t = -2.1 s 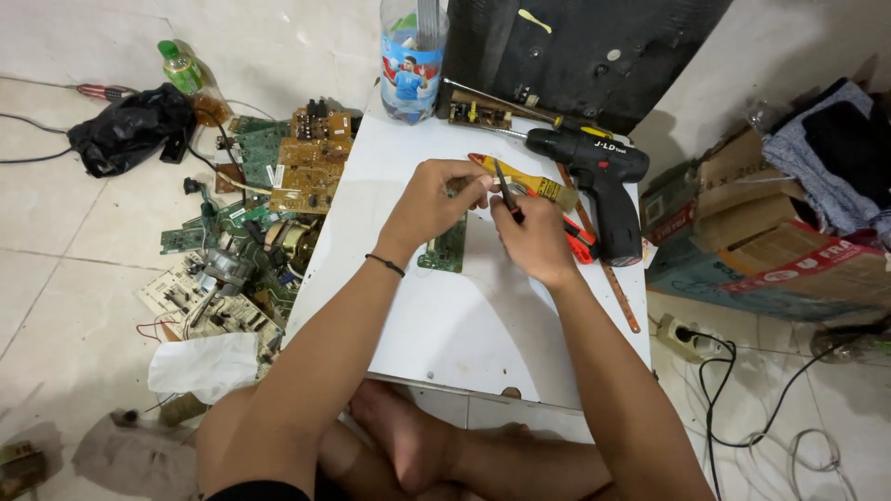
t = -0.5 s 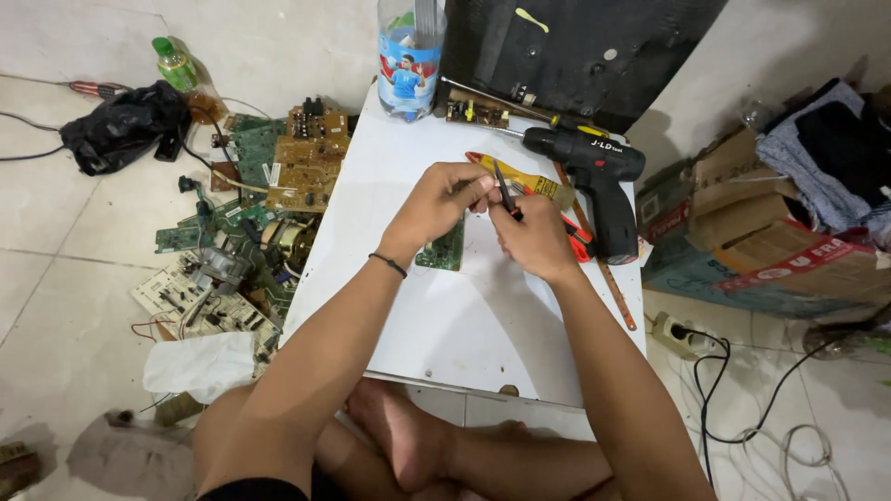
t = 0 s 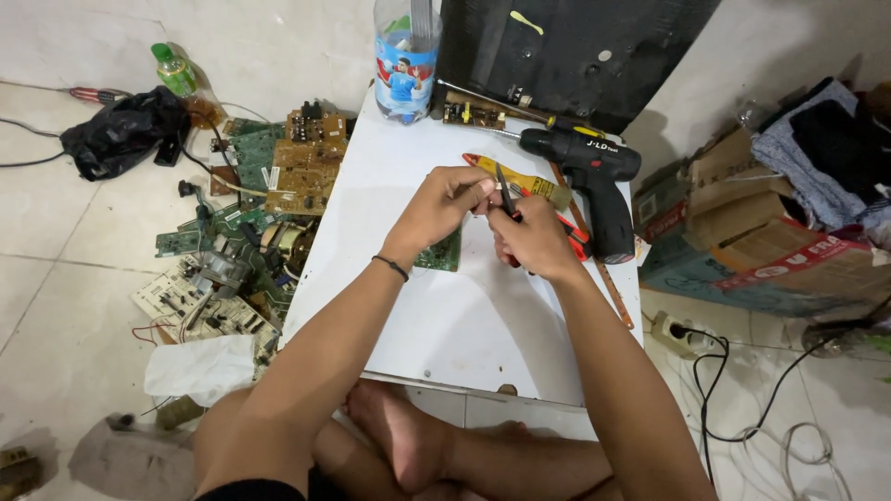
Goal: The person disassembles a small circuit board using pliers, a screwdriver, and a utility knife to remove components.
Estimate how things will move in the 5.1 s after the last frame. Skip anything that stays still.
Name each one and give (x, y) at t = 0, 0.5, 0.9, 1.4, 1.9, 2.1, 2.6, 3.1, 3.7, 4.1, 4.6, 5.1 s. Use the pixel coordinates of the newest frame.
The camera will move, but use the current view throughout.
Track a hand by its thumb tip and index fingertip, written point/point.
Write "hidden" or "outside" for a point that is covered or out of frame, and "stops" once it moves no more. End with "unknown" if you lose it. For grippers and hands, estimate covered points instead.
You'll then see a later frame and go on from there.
small green circuit board: (441, 248) (441, 248) (441, 248) (441, 248) (441, 248) (441, 248) (446, 231) (454, 185) (445, 185) (440, 188) (440, 186) (470, 167)
red-handled needle-nose pliers: (511, 213) (509, 214) (506, 214) (506, 218) (512, 209) (513, 209) (529, 188) (512, 199) (510, 202) (509, 202) (507, 203) (553, 179)
tiny white connector piece: (494, 186) (490, 181) (488, 178) (454, 137) hidden hidden hidden hidden hidden hidden hidden hidden
left hand: (490, 185)/(498, 205) (480, 167)/(484, 204) (482, 175)/(483, 198) (441, 134)/(454, 150) outside/(404, 28) (430, 81)/(427, 100) (447, 203)/(433, 177) (452, 148)/(440, 120) (462, 154)/(441, 135) (461, 152)/(442, 132) (453, 150)/(438, 130) (436, 140)/(426, 128)
right hand: (491, 218)/(498, 242) (481, 209)/(489, 236) (477, 209)/(487, 239) (487, 192)/(478, 213) (497, 189)/(488, 206) (502, 181)/(488, 191) (546, 162)/(514, 155) (479, 207)/(484, 195) (481, 210)/(480, 196) (478, 216)/(476, 198) (475, 219)/(476, 198) (526, 176)/(531, 160)

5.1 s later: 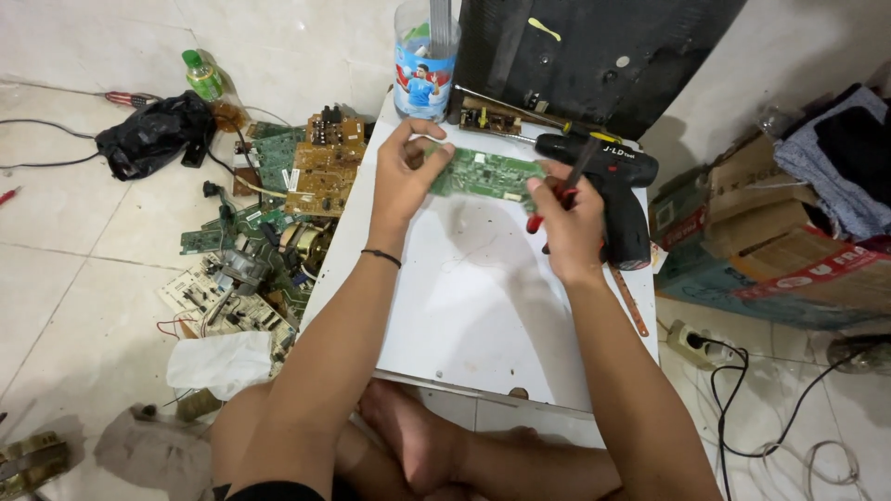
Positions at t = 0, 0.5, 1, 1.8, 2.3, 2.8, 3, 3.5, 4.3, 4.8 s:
small green circuit board: (483, 174) (485, 204) (485, 203) (469, 174) (459, 184) (477, 197) (492, 208) (464, 155) (446, 158) (445, 161)
red-handled needle-nose pliers: (565, 188) (556, 190) (558, 188) (537, 185) (527, 190) (554, 179) (564, 179) (542, 191) (513, 198) (508, 202)
left hand: (451, 149)/(440, 137) (488, 201)/(486, 199) (487, 198)/(485, 196) (464, 151)/(458, 141) (459, 156)/(459, 134) (456, 154)/(477, 153) (484, 223)/(500, 162) (460, 138)/(465, 143) (446, 142)/(452, 151) (446, 146)/(453, 153)
right hand: (538, 184)/(543, 169) (516, 195)/(522, 175) (519, 192)/(525, 173) (545, 171)/(528, 146) (506, 197)/(514, 165) (536, 174)/(531, 187) (545, 174)/(543, 183) (518, 185)/(517, 195) (512, 207)/(519, 194) (508, 206)/(520, 205)

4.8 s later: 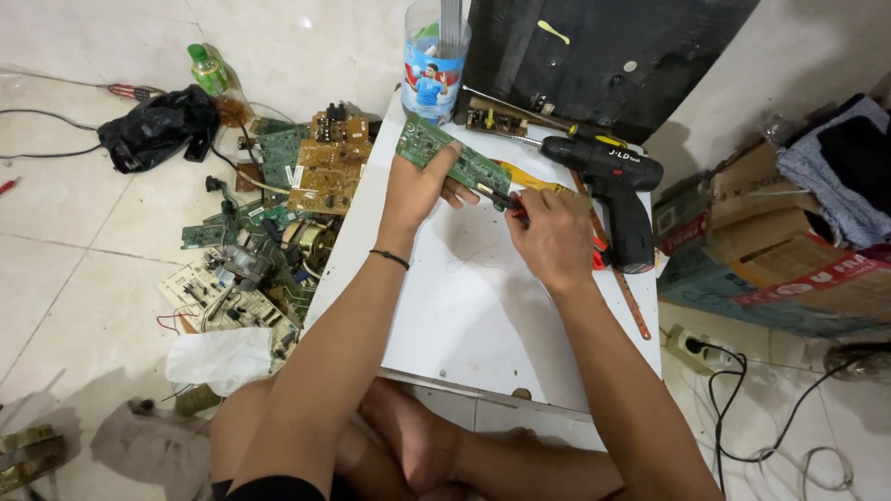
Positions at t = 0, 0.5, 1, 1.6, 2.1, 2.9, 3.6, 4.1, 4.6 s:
small green circuit board: (454, 161) (457, 161) (445, 147) (446, 147) (450, 148) (456, 147) (455, 145) (452, 144) (418, 130)
red-handled needle-nose pliers: (514, 205) (514, 212) (524, 206) (519, 210) (507, 221) (508, 221) (499, 217) (511, 211) (521, 204)
left hand: (455, 147)/(461, 154) (460, 145)/(462, 150) (440, 136)/(448, 131) (439, 133)/(436, 118) (446, 132)/(443, 120) (457, 133)/(458, 132) (454, 131)/(461, 133) (456, 128)/(453, 128) (411, 115)/(409, 111)
right hand: (514, 208)/(525, 207) (506, 210)/(517, 220) (518, 210)/(530, 212) (508, 215)/(522, 220) (491, 229)/(496, 250) (488, 221)/(493, 246) (483, 220)/(497, 247) (496, 205)/(505, 225) (501, 211)/(515, 206)

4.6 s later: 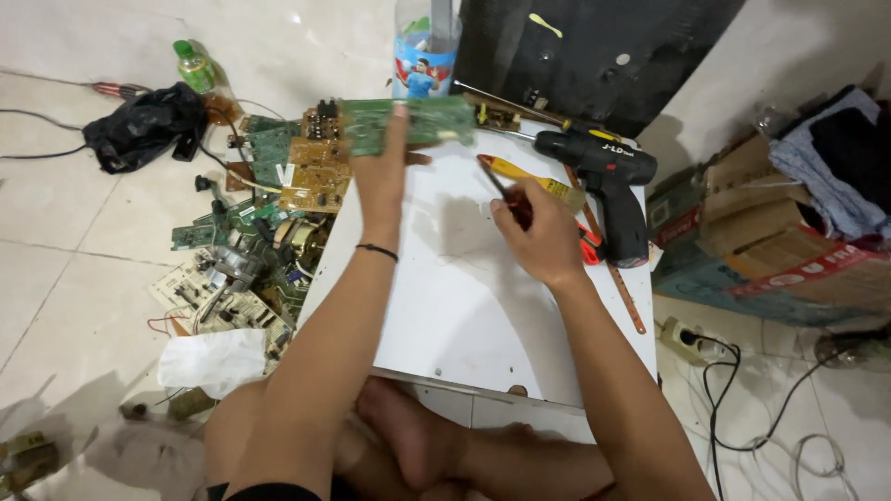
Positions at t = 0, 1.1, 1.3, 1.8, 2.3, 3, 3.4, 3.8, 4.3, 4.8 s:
small green circuit board: (408, 125) (415, 179) (414, 180) (434, 199) (431, 209) (446, 170) (458, 232) (457, 179) (237, 204) (291, 269)
red-handled needle-nose pliers: (512, 199) (463, 229) (463, 229) (463, 229) (463, 229) (463, 229) (498, 250) (482, 177) (242, 170) (276, 235)
yellow-handled paintbrush: (536, 181) (492, 171) (488, 136) (480, 174) (485, 181) (618, 280) (646, 418) (562, 367) (487, 235) (338, 198)
left hand: (400, 110)/(399, 106) (352, 100)/(443, 160) (356, 98)/(444, 165) (419, 113)/(429, 135) (429, 122)/(433, 141) (477, 176)/(455, 180) (476, 269)/(483, 229) (475, 202)/(458, 170) (226, 177)/(246, 176) (247, 229)/(271, 241)
right hand: (493, 206)/(508, 201) (512, 192)/(508, 151) (505, 159)/(503, 142) (494, 182)/(501, 166) (496, 182)/(499, 172) (627, 280)/(648, 257) (621, 405)/(628, 391) (544, 344)/(531, 332) (478, 233)/(475, 216) (337, 198)/(335, 192)

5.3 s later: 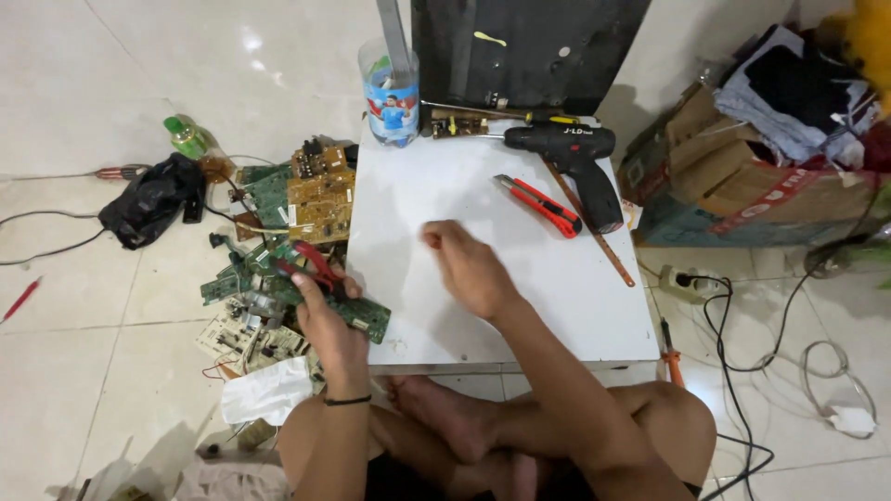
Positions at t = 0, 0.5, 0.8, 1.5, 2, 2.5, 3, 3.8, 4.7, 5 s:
red-handled needle-nose pliers: (309, 267) (315, 266) (309, 267) (300, 267) (284, 279) (291, 279) (306, 274) (296, 273) stops
yellow-handled paintbrush: (432, 238) (516, 140) (406, 157) (392, 195) (367, 215) (379, 225) (449, 212) (347, 211) (357, 134) (342, 138)
left hand: (287, 271)/(315, 284) (287, 272)/(312, 280) (287, 259)/(299, 281) (272, 270)/(301, 281) (264, 293)/(291, 281) (269, 284)/(305, 283) (283, 279)/(309, 265) (263, 277)/(303, 274) (266, 279)/(316, 273) (257, 277)/(311, 277)
right hand: (439, 250)/(425, 240) (519, 170)/(524, 140) (418, 179)/(398, 163) (387, 195)/(385, 185) (369, 237)/(365, 209) (393, 246)/(386, 222) (461, 236)/(454, 214) (338, 206)/(339, 192) (346, 140)/(344, 136) (337, 139)/(331, 135)

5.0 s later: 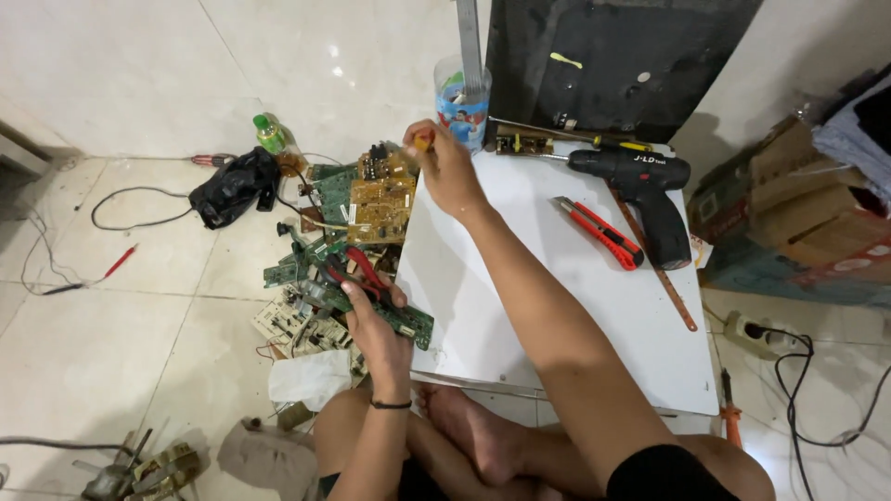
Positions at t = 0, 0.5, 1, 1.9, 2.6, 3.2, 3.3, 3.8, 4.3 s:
small green circuit board: (377, 303) (378, 302) (385, 297) (399, 304) (410, 306) (470, 299) (477, 300) (489, 319) (486, 314)
red-handled needle-nose pliers: (358, 273) (359, 275) (368, 270) (400, 265) (465, 224) stops
yellow-handled paintbrush: (418, 146) (408, 157) (445, 212) (441, 219) stops
red utility knife: (600, 232) (600, 232) (600, 232) (600, 232) (600, 232) (587, 255) (587, 265) (555, 327) (548, 324)
left hand: (327, 272)/(373, 276) (329, 273)/(368, 280) (336, 277)/(362, 284) (389, 256)/(383, 271) (386, 267)/(408, 252) (475, 272)/(469, 264) (482, 279)/(478, 266) (505, 294)/(487, 311) (493, 292)/(486, 301)
right hand: (411, 146)/(406, 142) (422, 171)/(405, 160) (436, 208)/(434, 203) (401, 294)/(408, 239) (464, 237)/(476, 219) (580, 269)/(602, 258) (578, 279)/(601, 266) (541, 329)/(538, 296) (541, 326)/(539, 298)

